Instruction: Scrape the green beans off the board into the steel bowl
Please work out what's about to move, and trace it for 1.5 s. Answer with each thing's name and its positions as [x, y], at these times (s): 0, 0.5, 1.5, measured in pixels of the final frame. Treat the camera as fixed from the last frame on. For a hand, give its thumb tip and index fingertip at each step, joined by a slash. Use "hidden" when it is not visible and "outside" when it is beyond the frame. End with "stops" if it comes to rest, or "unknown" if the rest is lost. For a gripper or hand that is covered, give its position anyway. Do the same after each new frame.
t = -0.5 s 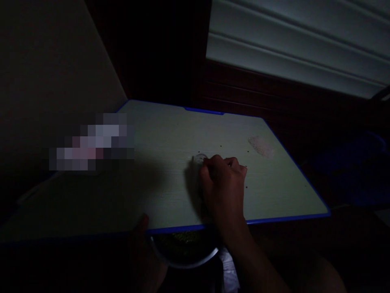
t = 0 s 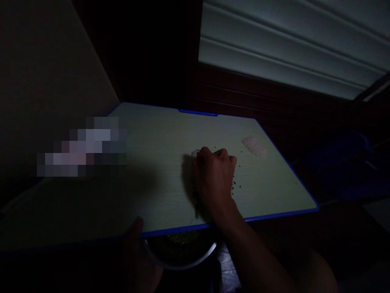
small clear plastic cup: [197, 158] [200, 169] [210, 182]
pile of green beans: [200, 203] [201, 202] [208, 171]
right hand: [197, 159]/[197, 162] [205, 174]/[202, 173] [219, 187]/[215, 186]

